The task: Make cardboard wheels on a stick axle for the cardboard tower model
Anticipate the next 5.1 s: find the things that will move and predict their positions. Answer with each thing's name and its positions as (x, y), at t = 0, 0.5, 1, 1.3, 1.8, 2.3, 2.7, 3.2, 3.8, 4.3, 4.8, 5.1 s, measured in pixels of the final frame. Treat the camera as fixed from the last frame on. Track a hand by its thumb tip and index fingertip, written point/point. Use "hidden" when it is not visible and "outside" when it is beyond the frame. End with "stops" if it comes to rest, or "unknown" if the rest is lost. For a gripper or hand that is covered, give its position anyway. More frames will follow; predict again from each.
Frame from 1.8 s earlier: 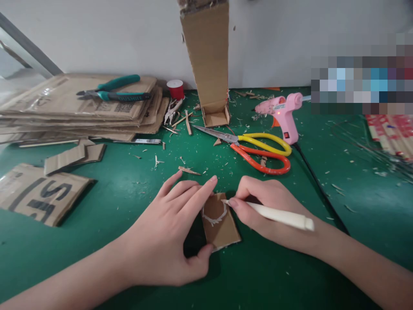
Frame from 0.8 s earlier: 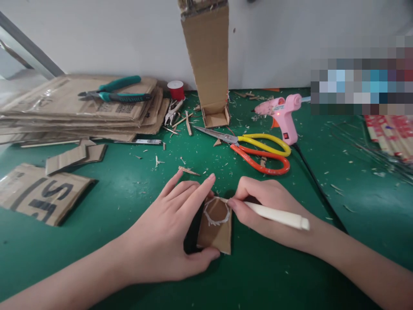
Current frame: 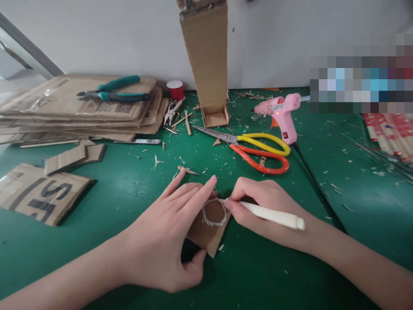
small cardboard piece with white circle: (210, 226) (210, 225) (214, 218) (211, 219) (214, 220) (214, 220) (215, 218) (215, 217) (214, 216) (215, 216) (215, 217) (209, 199)
white marker pen: (263, 213) (273, 212) (268, 209) (260, 211) (265, 212) (270, 214) (269, 213) (280, 212) (278, 215) (279, 224) (283, 215) (304, 199)
left hand: (194, 248)/(221, 183) (195, 251)/(221, 183) (208, 234)/(214, 172) (206, 233)/(212, 172) (208, 233)/(214, 175) (208, 233)/(214, 178) (209, 233)/(214, 178) (207, 232)/(213, 178) (207, 231)/(213, 178) (207, 230)/(215, 179) (207, 230)/(215, 179) (198, 213)/(202, 171)
right hand: (229, 205)/(242, 213) (233, 203)/(245, 212) (228, 199)/(243, 208) (223, 204)/(235, 210) (228, 201)/(243, 210) (232, 198)/(248, 208) (235, 198)/(251, 209) (241, 199)/(261, 212) (242, 200)/(261, 214) (242, 215)/(262, 225) (244, 200)/(262, 214) (255, 175)/(265, 182)

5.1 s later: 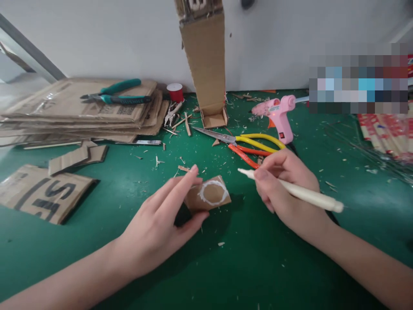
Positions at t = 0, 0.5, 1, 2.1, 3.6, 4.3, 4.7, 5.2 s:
small cardboard piece with white circle: (208, 195) (171, 183) (170, 175) (169, 113) hidden hidden hidden hidden
white marker pen: (290, 189) (228, 202) (169, 133) hidden hidden hidden hidden hidden
scissors with red and yellow handles: (241, 145) (241, 145) (240, 143) (286, 146) (253, 177) (250, 178) (247, 178) (245, 176)
left hand: (197, 208)/(201, 168) (185, 198)/(190, 188) (195, 201)/(189, 180) unknown
right hand: (251, 172)/(260, 178) (236, 208)/(210, 169) (262, 171)/(253, 162) (305, 208)/(293, 208) (264, 291)/(264, 246) (250, 271)/(288, 263) (245, 263)/(274, 259) (240, 248)/(280, 263)

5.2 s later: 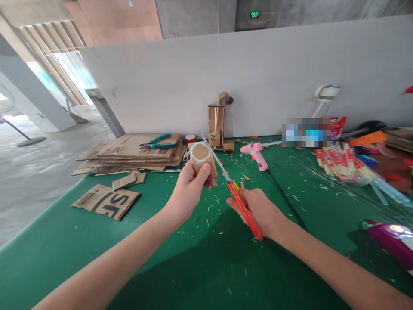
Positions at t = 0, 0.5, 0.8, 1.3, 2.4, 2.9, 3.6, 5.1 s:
scissors with red and yellow handles: (232, 184) (241, 178) (236, 184) (236, 185) (234, 187) (236, 185) (236, 186) (238, 182)
left hand: (211, 164)/(211, 171) (203, 161)/(200, 154) (203, 161)/(203, 156) (207, 163)/(207, 157) (208, 166)/(209, 166) (206, 163)/(204, 160) (205, 163)/(202, 161) (203, 164)/(197, 161)
right hand: (224, 201)/(240, 209) (239, 191)/(233, 203) (234, 201)/(228, 202) (233, 203)/(228, 203) (227, 202)/(243, 212) (230, 199)/(239, 210) (236, 204)/(229, 204) (234, 201)/(237, 208)

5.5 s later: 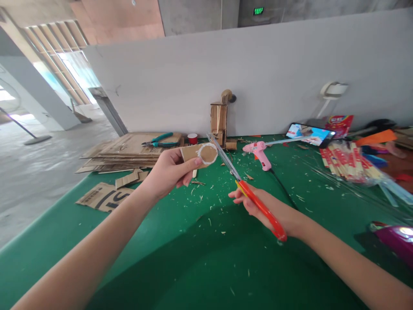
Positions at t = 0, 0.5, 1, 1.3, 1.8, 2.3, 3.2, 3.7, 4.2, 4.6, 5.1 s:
small cardboard piece with white circle: (201, 154) (198, 154) (198, 154) (197, 156) (197, 156) (195, 155) (197, 157) (196, 157) (194, 156) (192, 152) (193, 151)
left hand: (204, 159)/(199, 165) (201, 157)/(193, 165) (199, 160)/(189, 172) (199, 161)/(190, 172) (199, 161)/(194, 158) (195, 159)/(193, 160) (196, 160)/(194, 164) (196, 160)/(192, 166) (194, 159)/(191, 166) (190, 151)/(193, 149) (189, 150)/(182, 142)
right hand: (238, 203)/(234, 201) (238, 203)/(231, 197) (236, 203)/(242, 208) (234, 202)/(251, 208) (237, 200)/(243, 207) (239, 206)/(236, 203) (237, 206)/(236, 205) (236, 204)/(245, 210) (233, 202)/(254, 208) (239, 199)/(241, 205) (237, 207)/(237, 205)

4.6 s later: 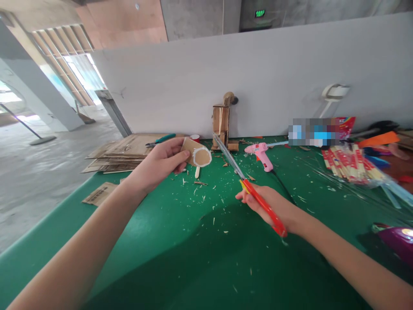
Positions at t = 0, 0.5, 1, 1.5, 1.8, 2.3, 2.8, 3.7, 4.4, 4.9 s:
small cardboard piece with white circle: (197, 153) (197, 152) (200, 153) (202, 153) (201, 153) (201, 154) (199, 155) (185, 139) (202, 149) (230, 179)
scissors with red and yellow handles: (246, 182) (243, 189) (243, 189) (244, 188) (242, 187) (242, 188) (242, 187) (243, 185) (238, 188) (250, 181)
left hand: (195, 153)/(197, 151) (194, 151)/(187, 143) (196, 152)/(187, 148) (197, 152)/(189, 150) (197, 151)/(188, 150) (196, 152)/(188, 151) (195, 152)/(187, 152) (182, 144)/(174, 146) (209, 162)/(205, 160) (236, 193)/(222, 192)
right hand: (242, 199)/(243, 205) (240, 206)/(239, 204) (241, 207)/(242, 205) (239, 200)/(255, 208) (238, 200)/(254, 209) (237, 200)/(255, 208) (238, 198)/(256, 206) (240, 201)/(241, 197) (231, 201)/(230, 200) (233, 195)/(233, 189)

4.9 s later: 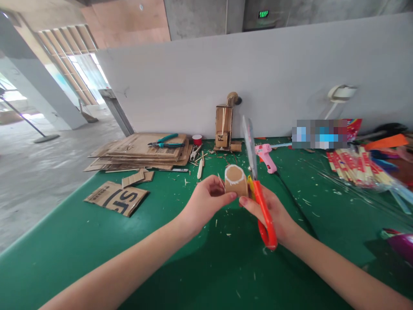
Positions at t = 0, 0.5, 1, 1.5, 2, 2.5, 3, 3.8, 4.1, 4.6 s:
small cardboard piece with white circle: (236, 181) (235, 203) (203, 155) (203, 150) (211, 155) (211, 154) (212, 154) (217, 159) (216, 159) (212, 160)
scissors with red and yellow handles: (256, 183) (247, 189) (250, 184) (245, 187) (246, 187) (245, 188) (246, 189) (246, 190) (245, 190) (249, 191)
left hand: (242, 196)/(227, 194) (234, 195)/(231, 191) (202, 161)/(198, 163) (204, 160)/(200, 162) (210, 164)/(207, 167) (210, 165)/(210, 162) (211, 165)/(210, 163) (217, 168)/(217, 166) (215, 167)/(215, 169) (210, 164)/(210, 166)
right hand: (238, 197)/(238, 191) (241, 207)/(241, 196) (246, 200)/(253, 198) (242, 200)/(248, 203) (242, 199)/(248, 204) (241, 201)/(251, 203) (241, 200)/(258, 209) (242, 201)/(256, 207) (239, 201)/(257, 210) (242, 206)/(256, 209)

